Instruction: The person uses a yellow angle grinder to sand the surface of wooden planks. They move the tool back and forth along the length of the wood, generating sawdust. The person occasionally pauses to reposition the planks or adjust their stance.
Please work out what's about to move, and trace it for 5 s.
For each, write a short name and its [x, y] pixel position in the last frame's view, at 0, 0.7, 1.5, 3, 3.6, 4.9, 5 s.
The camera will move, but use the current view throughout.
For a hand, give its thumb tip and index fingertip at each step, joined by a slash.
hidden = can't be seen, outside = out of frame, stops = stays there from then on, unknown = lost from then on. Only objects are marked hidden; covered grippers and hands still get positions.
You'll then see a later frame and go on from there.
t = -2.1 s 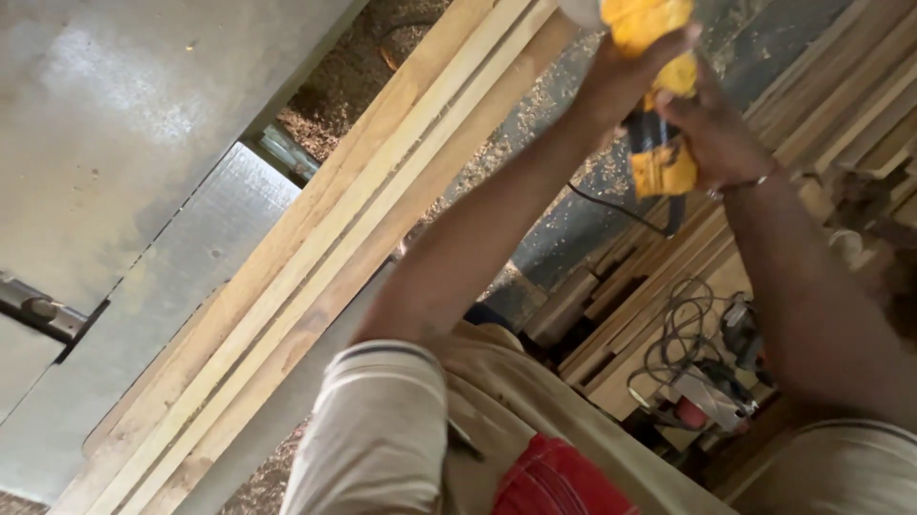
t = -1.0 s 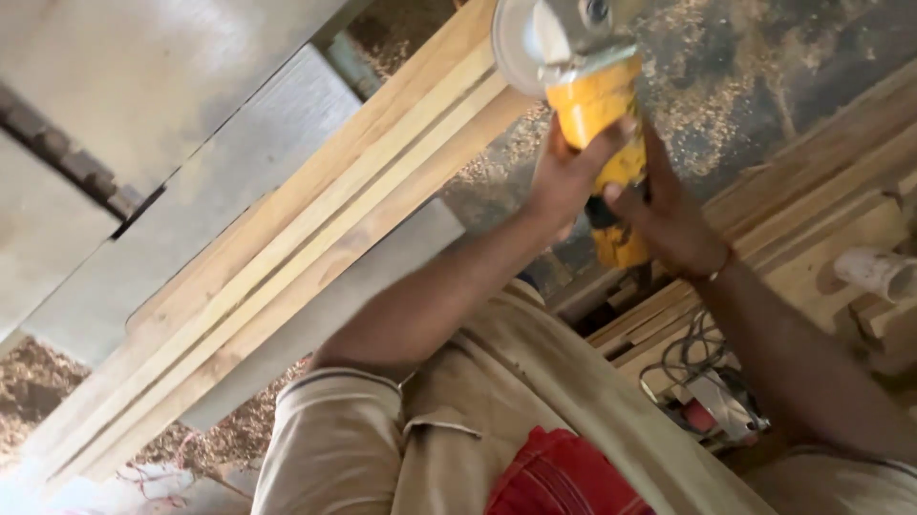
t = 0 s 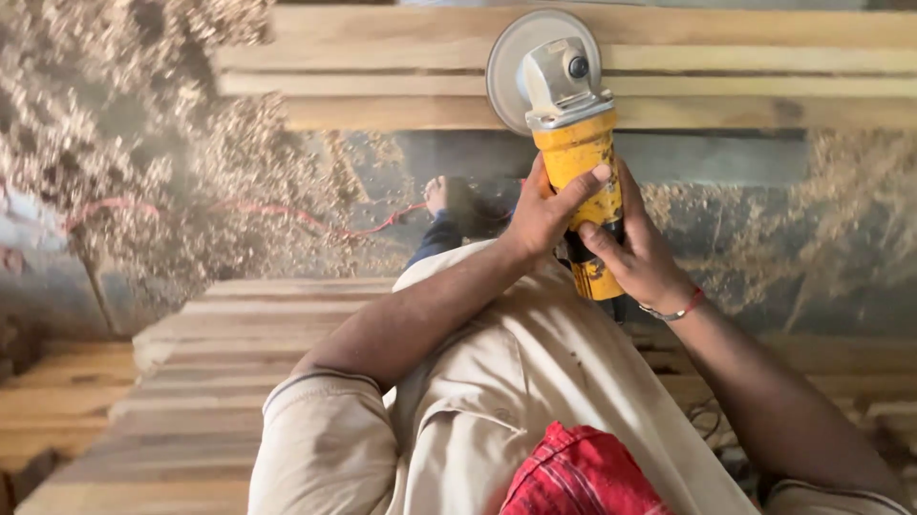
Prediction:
yellow angle grinder: [573, 154] [210, 110] [916, 203] [702, 209] [475, 138] [576, 142] [521, 142]
left hand: [599, 173]/[585, 149] [215, 116]/[241, 96] [601, 163]/[614, 68] [685, 275]/[662, 228] [503, 149]/[496, 124] [611, 168]/[591, 135] [555, 164]/[540, 136]
right hand: [582, 228]/[603, 153] [263, 183]/[267, 89] [862, 265]/[912, 215] [690, 297]/[736, 206] [488, 228]/[506, 126] [580, 239]/[618, 136] [543, 233]/[568, 128]

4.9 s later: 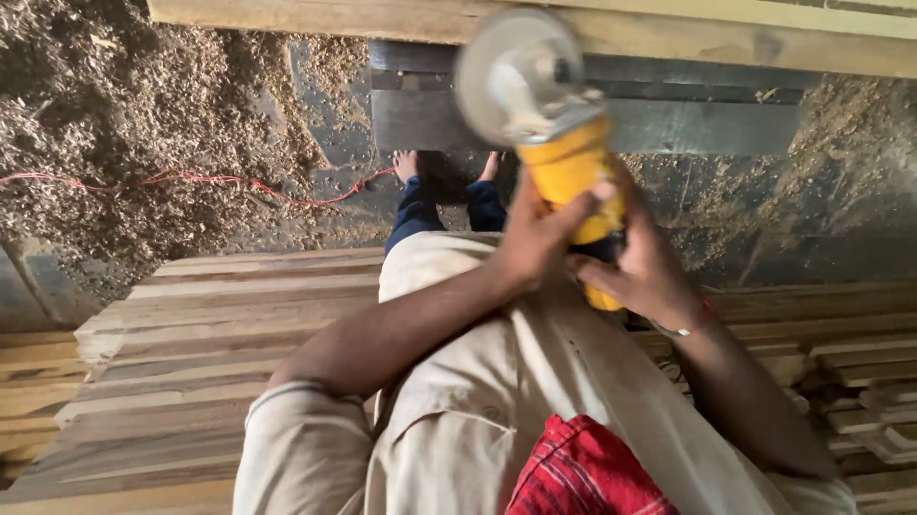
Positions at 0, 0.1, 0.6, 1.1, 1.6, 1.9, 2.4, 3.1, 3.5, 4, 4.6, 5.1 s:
yellow angle grinder: [565, 160] [506, 157] [521, 162] [576, 172] [445, 160] [279, 136] [233, 140] [699, 198] [739, 216] [497, 229] [242, 164] [315, 156]
left hand: [601, 192]/[577, 150] [542, 184]/[523, 148] [555, 193]/[535, 161] [607, 206]/[586, 163] [477, 184]/[459, 149] [307, 156]/[300, 124] [269, 166]/[273, 132] [731, 233]/[701, 188] [766, 249]/[736, 200] [524, 241]/[499, 204] [279, 191]/[276, 151] [349, 179]/[339, 143]
right hand: [565, 262]/[610, 159] [528, 256]/[559, 147] [540, 263]/[581, 159] [567, 268]/[619, 173] [466, 247]/[491, 148] [335, 234]/[329, 122] [308, 244]/[292, 126] [679, 282]/[743, 205] [723, 295]/[761, 239] [506, 303]/[518, 241] [305, 250]/[288, 136] [350, 240]/[359, 123]

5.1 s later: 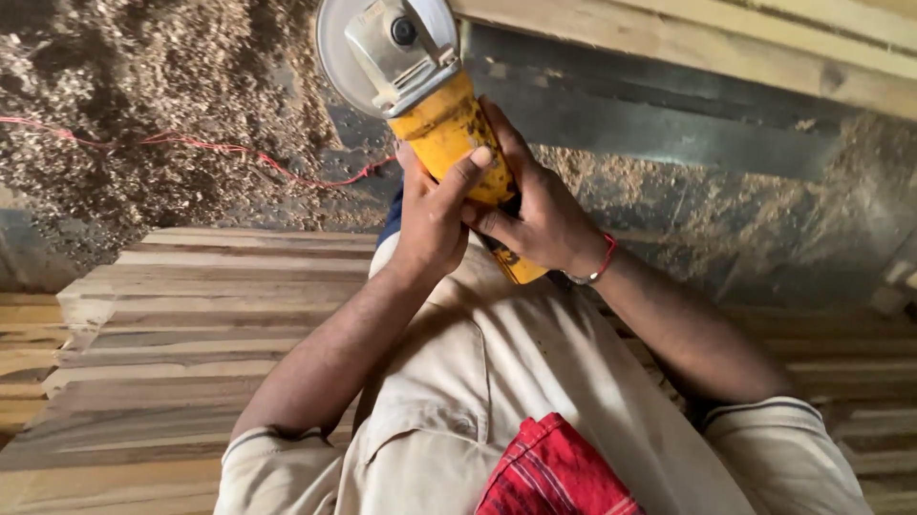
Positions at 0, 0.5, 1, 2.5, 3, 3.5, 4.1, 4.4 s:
yellow angle grinder: [441, 129] [632, 157] [562, 157] [768, 190] [497, 134] [284, 112] [480, 129] [685, 192]
left hand: [479, 156]/[462, 118] [665, 193]/[639, 146] [600, 190]/[584, 142] [799, 230]/[767, 175] [534, 163]/[512, 120] [329, 143]/[319, 102] [525, 165]/[513, 129] [722, 229]/[707, 193]
right hand: [463, 218]/[494, 99] [626, 232]/[682, 144] [563, 237]/[589, 155] [742, 261]/[807, 196] [516, 218]/[547, 107] [338, 210]/[335, 71] [504, 228]/[537, 110] [667, 270]/[731, 186]

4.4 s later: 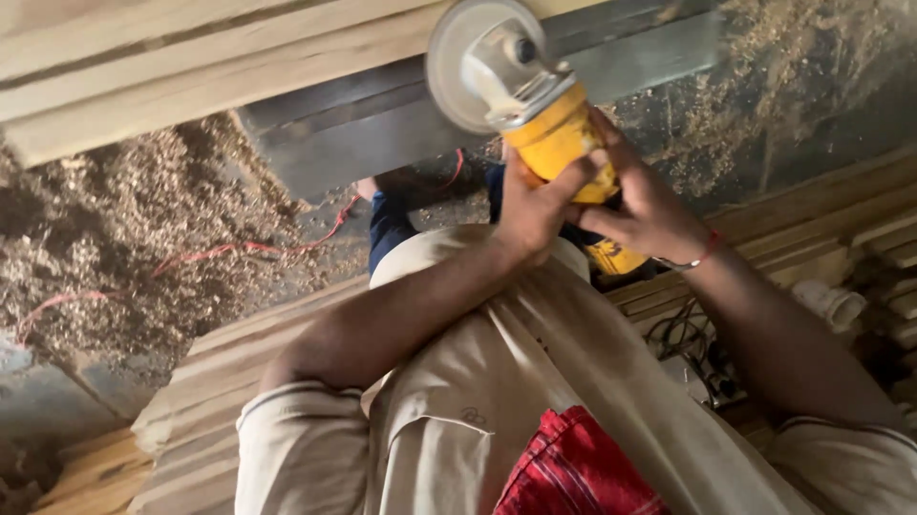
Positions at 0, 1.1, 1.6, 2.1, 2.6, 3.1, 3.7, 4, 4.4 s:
yellow angle grinder: [547, 137] outside [636, 164] outside [913, 87] [613, 147] [320, 174] [83, 234] [113, 262]
left hand: [593, 161]/[574, 126] outside [679, 194]/[664, 163] outside outside/[896, 80] [665, 166]/[625, 126] [360, 191]/[337, 152] [127, 245]/[122, 206] [139, 283]/[131, 221]
right hand: [572, 218]/[586, 112] outside [661, 243]/[694, 144] outside [894, 162]/outside [637, 219]/[659, 115] [396, 233]/[351, 137] [205, 290]/[121, 189] [335, 321]/[255, 256]

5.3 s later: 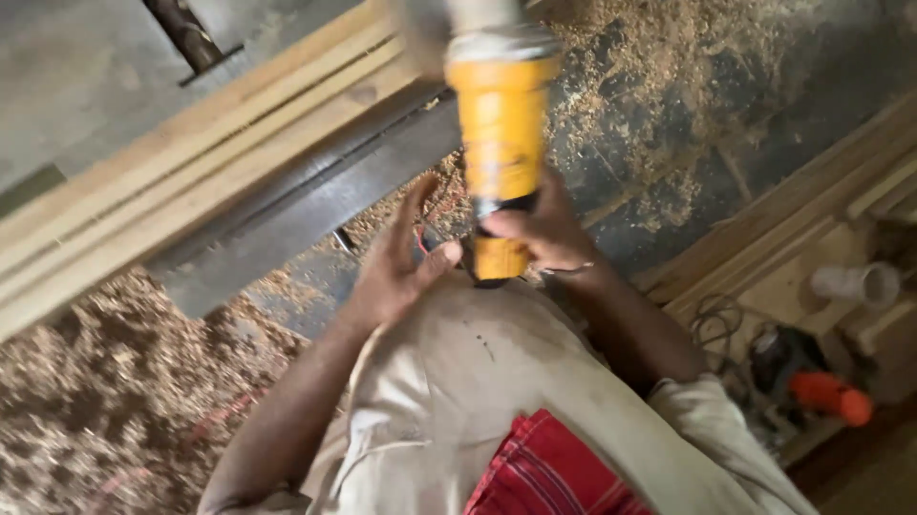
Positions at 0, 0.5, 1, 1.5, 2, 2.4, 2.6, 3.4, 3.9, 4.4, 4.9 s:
yellow angle grinder: [500, 114] [843, 143] [854, 154] [870, 141] [854, 120] [894, 95] [893, 54] outside [421, 155] [216, 261] [222, 272]
stack of long wooden planks: [272, 117] [364, 44] [339, 14] [335, 29] [284, 42] [330, 58] [337, 54] [389, 19] stops
left hand: [461, 257]/[421, 181] [415, 91]/outside [415, 45]/outside [422, 46]/outside [375, 52]/outside [402, 67]/[350, 15] [395, 77]/[358, 25] [673, 130]/[607, 82] [437, 161]/[455, 123] [199, 272]/[219, 240] [207, 285]/[225, 247]
right hand: [488, 220]/[482, 179] [771, 220]/[760, 167] [783, 221]/[758, 189] [795, 206]/[772, 174] [788, 200]/[754, 171] [823, 179]/[806, 128] [822, 156]/[806, 98] [685, 60]/outside [479, 213]/[438, 151] [250, 267]/[199, 239] [265, 272]/[222, 239]

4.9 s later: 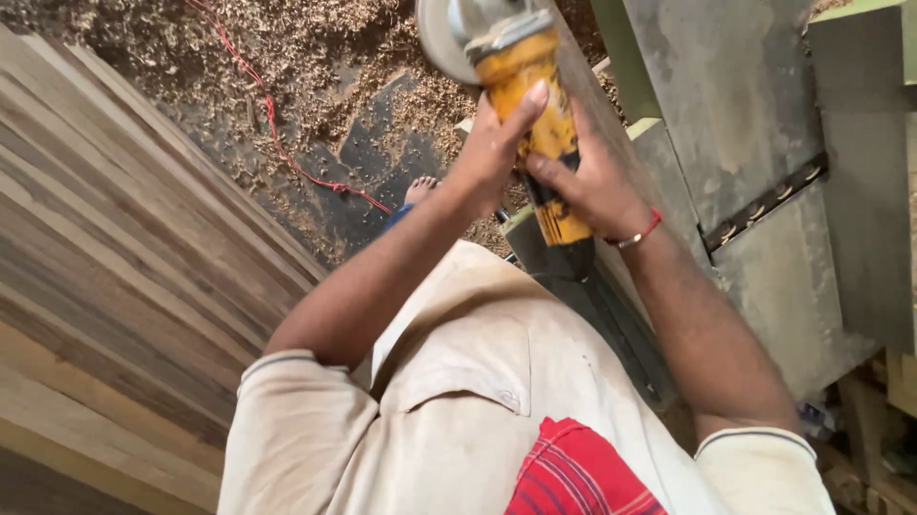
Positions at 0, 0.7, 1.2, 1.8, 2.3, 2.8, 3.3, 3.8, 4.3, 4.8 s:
yellow angle grinder: [523, 89] [513, 56] [574, 123] [514, 107] [520, 133] [533, 111] [613, 234] [730, 341] [761, 379] [618, 190]
left hand: [538, 94]/[535, 80] [522, 71]/[526, 58] [594, 130]/[592, 109] [528, 119]/[529, 103] [539, 150]/[538, 123] [542, 126]/[552, 128] [626, 256]/[629, 239] [741, 361]/[733, 344] [768, 402]/[744, 371] [627, 207]/[626, 186]
right hand: [533, 161]/[557, 91] [509, 142]/[550, 69] [562, 188]/[601, 123] [519, 185]/[555, 105] [522, 205]/[558, 127] [522, 183]/[548, 135] [596, 292]/[638, 243] [712, 383]/[751, 347] [735, 415]/[765, 389] [598, 241]/[637, 193]

